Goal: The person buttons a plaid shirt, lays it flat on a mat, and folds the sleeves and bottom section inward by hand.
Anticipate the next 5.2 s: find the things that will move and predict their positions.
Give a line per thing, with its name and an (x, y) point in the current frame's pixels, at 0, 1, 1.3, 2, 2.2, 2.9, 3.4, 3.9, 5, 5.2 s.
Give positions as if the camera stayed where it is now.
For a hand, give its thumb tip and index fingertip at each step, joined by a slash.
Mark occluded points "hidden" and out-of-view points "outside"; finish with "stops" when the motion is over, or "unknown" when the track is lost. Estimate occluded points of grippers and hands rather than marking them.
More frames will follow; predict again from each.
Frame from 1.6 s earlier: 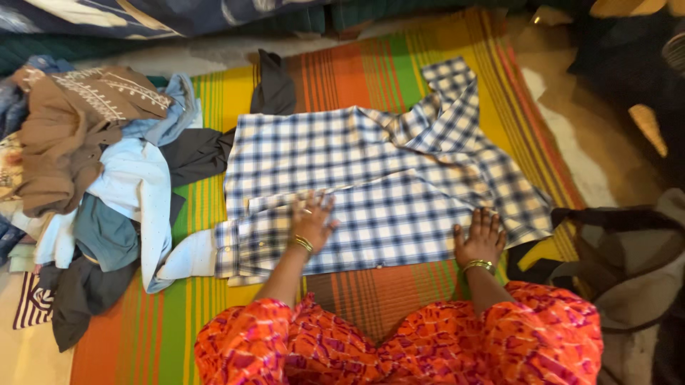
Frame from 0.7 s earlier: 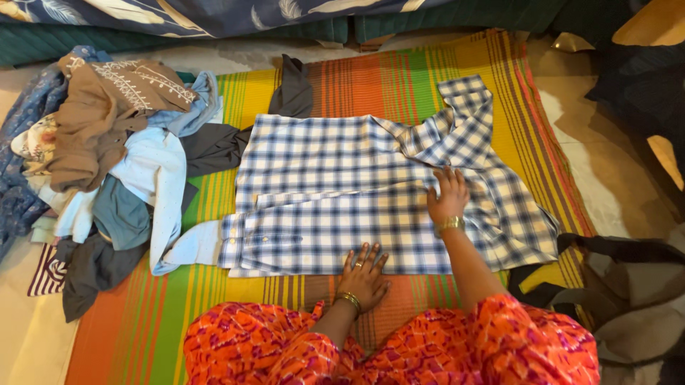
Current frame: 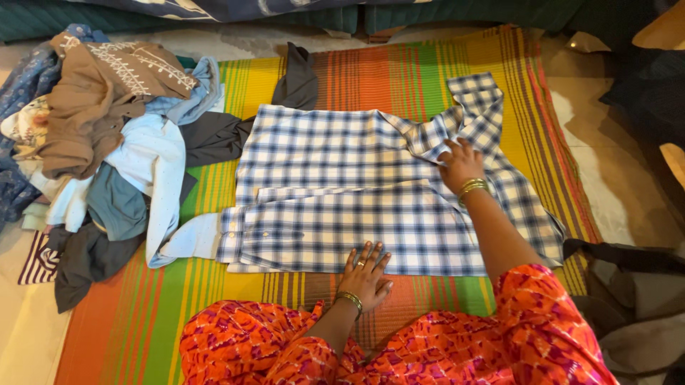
blue and white plaid shirt: (391, 192) (393, 221) (393, 219) (398, 231) (398, 236) (395, 214) (397, 223) (398, 218) (401, 221) (398, 224)
left hand: (391, 283)/(388, 254) (390, 282)/(387, 249) (390, 282)/(385, 251) (388, 288)/(384, 256) (388, 290)/(385, 256) (390, 290)/(395, 258) (388, 289)/(394, 260) (389, 287)/(394, 258) (399, 229)/(387, 209) (398, 229)/(387, 209)
right hand: (442, 168)/(441, 159) (474, 275)/(471, 268) (479, 267)/(480, 255) (511, 243)/(520, 254) (462, 283)/(472, 297) (473, 235)/(496, 228) (591, 256)/(593, 252) (487, 221)/(503, 213) (525, 173)/(540, 174) (526, 169)/(531, 173)

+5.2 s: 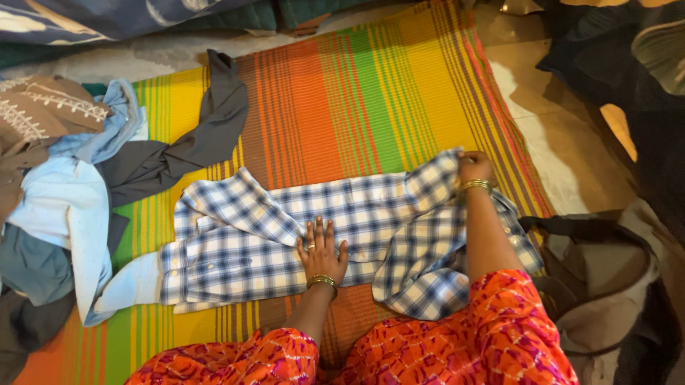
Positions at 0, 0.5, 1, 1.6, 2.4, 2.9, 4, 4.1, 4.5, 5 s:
blue and white plaid shirt: (351, 229) (352, 230) (350, 233) (344, 231) (346, 242) (343, 246) (341, 245) (342, 245) (339, 246) (336, 245)
left hand: (344, 241)/(330, 221) (342, 244)/(329, 223) (340, 247)/(328, 225) (337, 265)/(337, 247) (175, 273)/(178, 263) (166, 287)/(161, 276) (211, 227)/(203, 215) (209, 228)/(204, 218) (197, 229)/(193, 226) (176, 231)/(170, 227)
right hand: (465, 152)/(471, 154) (459, 160)/(470, 158) (431, 192)/(442, 173) (364, 267)/(362, 247) (377, 266)/(373, 257) (375, 271)/(372, 266) (330, 267)/(336, 238) stops

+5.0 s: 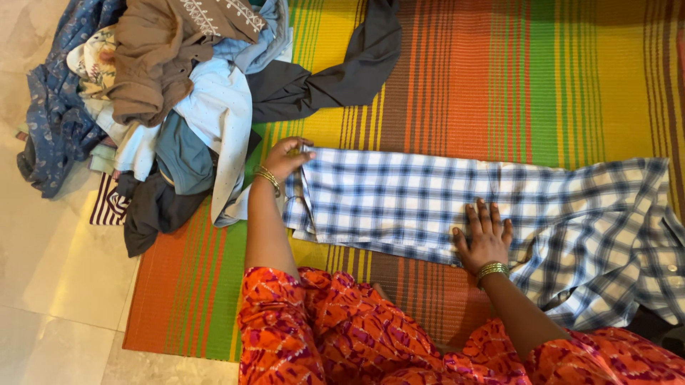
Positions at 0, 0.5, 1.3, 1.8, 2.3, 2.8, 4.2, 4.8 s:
left hand: (316, 157)/(307, 151) (308, 139)/(303, 137) (310, 145)/(304, 143) (303, 142)/(298, 147) (307, 147)/(302, 148) (298, 142)/(295, 147) (467, 225)/(457, 198) (347, 185)/(322, 169)

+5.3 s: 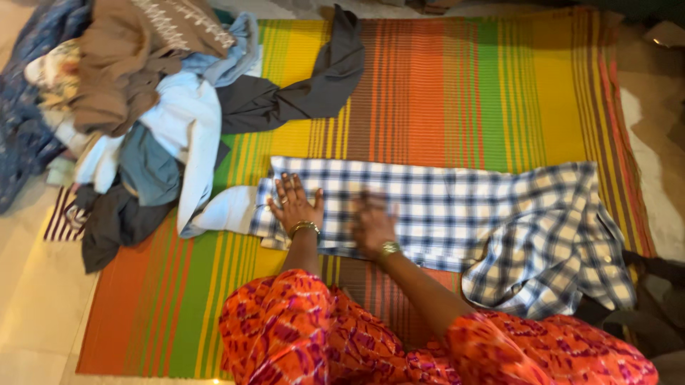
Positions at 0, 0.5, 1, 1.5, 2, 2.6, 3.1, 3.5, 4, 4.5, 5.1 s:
blue and white plaid shirt: (437, 217) (432, 215) (432, 217) (428, 217) (435, 215) (438, 211) (435, 199) (440, 194) (446, 206) stops
left hand: (318, 189)/(292, 175) (316, 190)/(290, 175) (316, 191)/(290, 177) (317, 189)/(290, 174) (319, 187)/(293, 172) (319, 185)/(293, 170) (365, 187)/(345, 168) (391, 215)/(376, 196) (387, 214)/(407, 212) (374, 200)/(388, 199) (310, 175)/(313, 172)
right hand: (353, 224)/(358, 197) (398, 194)/(415, 170) (533, 175)/(562, 167) unknown

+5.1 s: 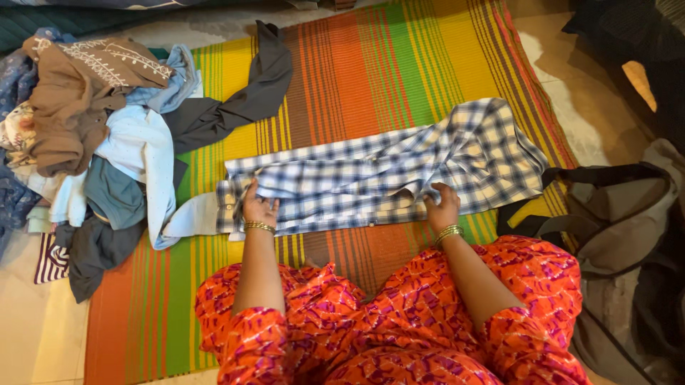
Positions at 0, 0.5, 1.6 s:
left hand: (255, 177)/(259, 175) (266, 167)/(267, 173) (236, 196)/(230, 207)
right hand: (426, 196)/(434, 185) (401, 210)/(403, 192) (416, 218)/(419, 215)

